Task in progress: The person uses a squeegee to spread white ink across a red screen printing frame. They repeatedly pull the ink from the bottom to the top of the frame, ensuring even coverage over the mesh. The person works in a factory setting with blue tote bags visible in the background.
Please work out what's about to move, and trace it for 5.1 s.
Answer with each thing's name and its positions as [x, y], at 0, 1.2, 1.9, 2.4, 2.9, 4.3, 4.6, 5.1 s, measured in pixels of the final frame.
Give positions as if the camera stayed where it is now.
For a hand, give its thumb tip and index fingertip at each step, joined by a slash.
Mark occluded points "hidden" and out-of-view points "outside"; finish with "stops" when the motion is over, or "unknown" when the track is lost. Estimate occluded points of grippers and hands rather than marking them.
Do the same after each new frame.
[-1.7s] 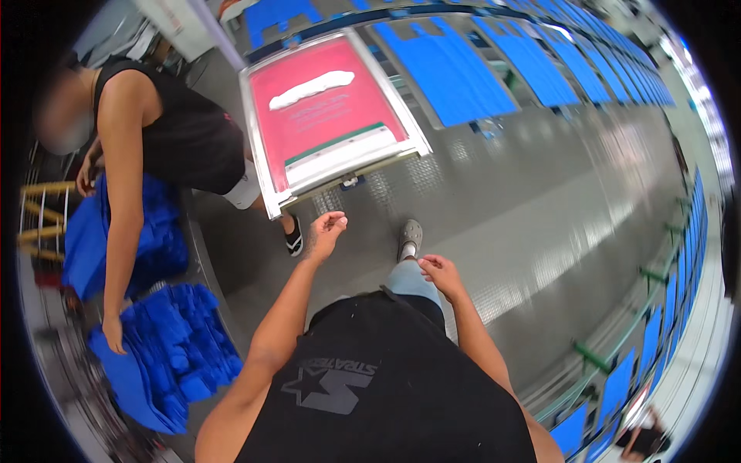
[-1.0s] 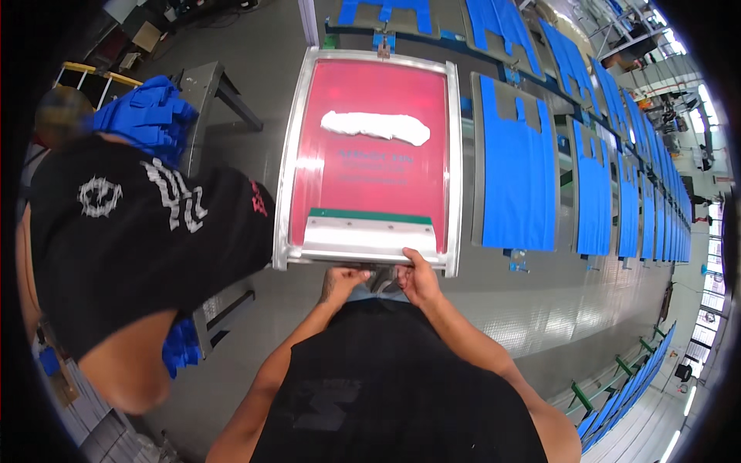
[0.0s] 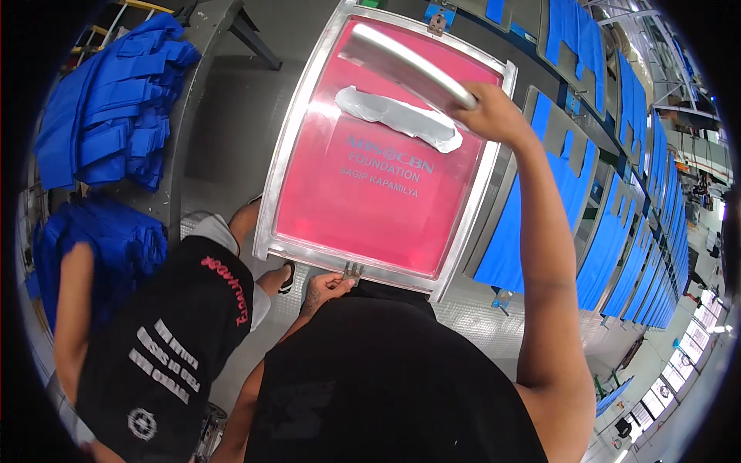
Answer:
metal squeegee with green blade: [405, 69] [401, 82] [373, 156] [365, 191] [382, 137] [365, 231] [359, 242] [354, 252]
left hand: [352, 281]/[349, 285] [356, 282]/[354, 282] [358, 280]/[351, 279] [360, 277]/[353, 278] [353, 282]/[352, 286] [300, 224]/[305, 210] [300, 239]/[305, 224] [301, 242]/[305, 229]
right hand: [454, 113]/[455, 100] [441, 108]/[442, 89] [420, 184]/[413, 166] [413, 228]/[408, 209] [421, 164]/[414, 150] [429, 260]/[429, 246] [419, 271]/[419, 257] [412, 279]/[415, 263]

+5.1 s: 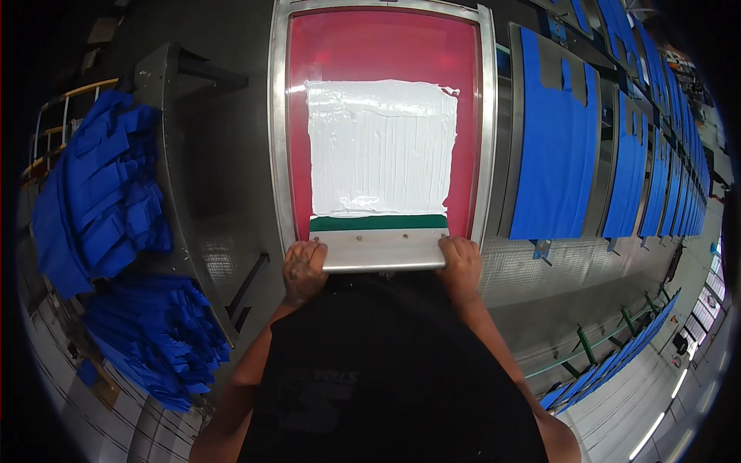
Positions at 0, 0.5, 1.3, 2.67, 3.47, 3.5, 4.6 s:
metal squeegee with green blade: [380, 245] [393, 93] [387, 183] [388, 157] [397, 78] [399, 77] [503, 147]
left hand: [324, 254]/[323, 241] [324, 103]/[322, 95] [318, 179]/[316, 173] [320, 160]/[321, 150] [327, 84]/[326, 55] [333, 78]/[332, 44] [286, 209]/[279, 213]
right hand: [444, 255]/[443, 239] [458, 125]/[465, 111] [456, 198]/[460, 181] [460, 168]/[466, 156] [452, 110]/[457, 89] [452, 113]/[459, 89] [520, 175]/[505, 171]

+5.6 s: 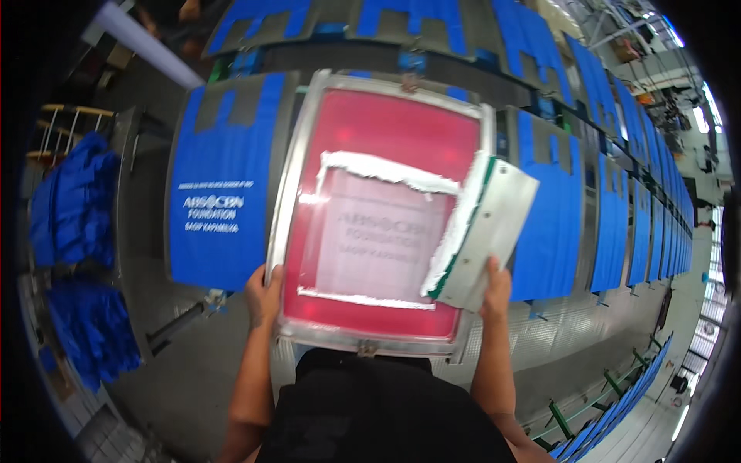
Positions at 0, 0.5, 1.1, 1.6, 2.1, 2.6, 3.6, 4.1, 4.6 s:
metal squeegee with green blade: [484, 235] [482, 221] [399, 142] [376, 173] [373, 292] [381, 206] [379, 319] [390, 234] [395, 194]
left hand: [282, 266]/[279, 265] [292, 264]/[287, 267] [373, 352]/[368, 346] [385, 346]/[382, 349] [386, 341]/[385, 342] [375, 351]/[375, 342] [325, 318]/[326, 308] [328, 233]/[326, 224] [335, 192]/[335, 184]
right hand: [495, 258]/[484, 254] [496, 242]/[482, 237] [440, 176]/[448, 157] [423, 182]/[420, 167] [426, 309]/[419, 294] [426, 226]/[417, 214] [438, 325]/[437, 313] [455, 249]/[459, 235] [450, 212]/[456, 203]

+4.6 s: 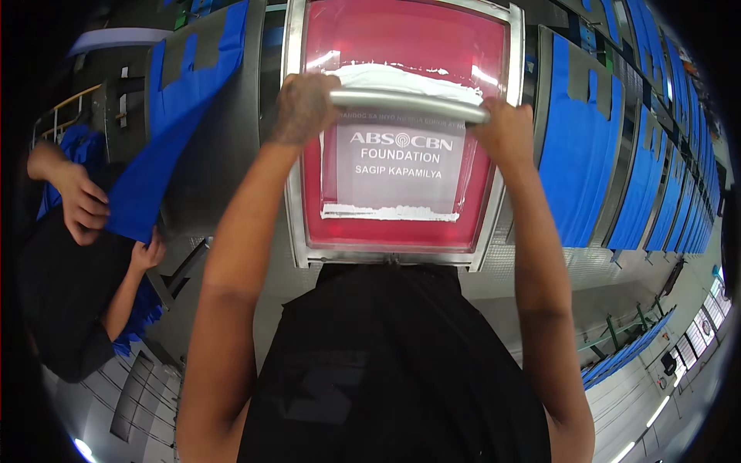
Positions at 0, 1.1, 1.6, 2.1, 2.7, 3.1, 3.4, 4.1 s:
metal squeegee with green blade: [408, 106] [409, 61] [424, 60] [393, 51] [384, 106] [382, 233] [479, 145] [538, 171]
red screen printing frame: [401, 130] [401, 130] [400, 131] [404, 130] [401, 135] [401, 128] [395, 125] [427, 142]
left hand: [334, 108]/[333, 99] [343, 54]/[323, 27] [385, 271]/[378, 285] [397, 279]/[383, 294] [400, 282]/[396, 291] [399, 274]/[393, 283] [396, 270]/[386, 277] [316, 231]/[313, 231]
right hand: [473, 129]/[481, 120] [478, 99]/[488, 82] [483, 92]/[492, 79] [441, 62]/[441, 37] [447, 130]/[446, 112] [443, 257]/[436, 236] [491, 184]/[499, 178] [549, 197]/[536, 191]

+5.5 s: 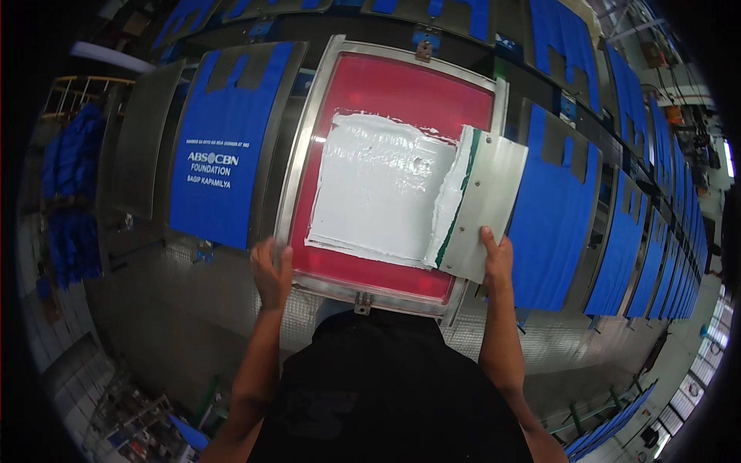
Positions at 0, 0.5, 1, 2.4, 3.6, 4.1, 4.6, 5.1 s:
metal squeegee with green blade: [478, 205] [379, 139] [356, 268] [391, 187] [397, 155] [387, 191] [406, 111] [397, 123]
left hand: [291, 256]/[281, 251] [363, 315]/[362, 316] [364, 316]/[362, 314] [332, 184]/[330, 172] [340, 157]/[333, 151] [331, 188]/[328, 172] [353, 105]/[353, 76] [365, 310]/[358, 324]
right hand: [481, 225]/[478, 223] [426, 168]/[419, 151] [420, 283]/[407, 267] [452, 216]/[463, 198] [452, 192]/[459, 177] [444, 219]/[449, 202] [451, 143]/[462, 129] [441, 138]/[446, 126]

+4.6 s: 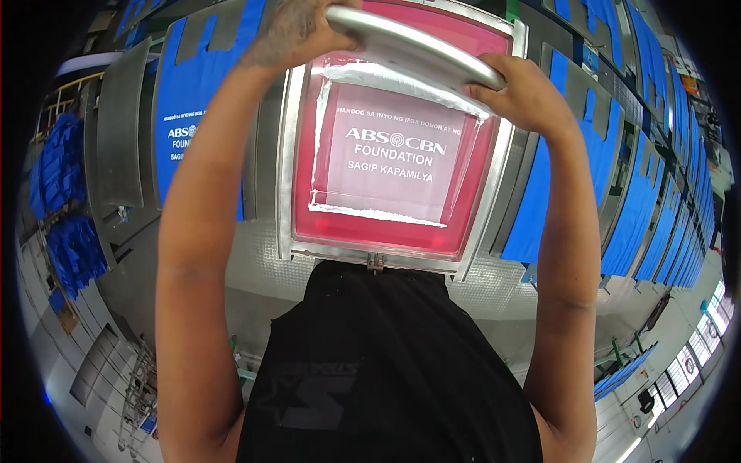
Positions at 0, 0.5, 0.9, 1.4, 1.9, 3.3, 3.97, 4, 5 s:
metal squeegee with green blade: [417, 52] [405, 65] [405, 57] [386, 93] [378, 203] [620, 288] [600, 242] [598, 236] [598, 220]
red screen printing frame: [398, 133] [402, 135] [403, 133] [404, 132] [403, 129] [568, 214] [532, 182] [529, 181] [535, 177]
left hand: [347, 49]/[344, 15] [378, 270]/[371, 282] [382, 281]/[375, 294] [384, 284]/[382, 291] [380, 273]/[370, 282] [454, 267]/[432, 235] [459, 250]/[445, 235] [459, 249]/[447, 235] [481, 247]/[465, 246]
right hand: [473, 92]/[485, 74] [459, 82]/[463, 68] [441, 71]/[442, 48] [437, 117]/[438, 98] [427, 237]/[430, 217] [625, 301]/[616, 291] [614, 262]/[601, 256] [611, 256]/[599, 251] [606, 229]/[594, 227]

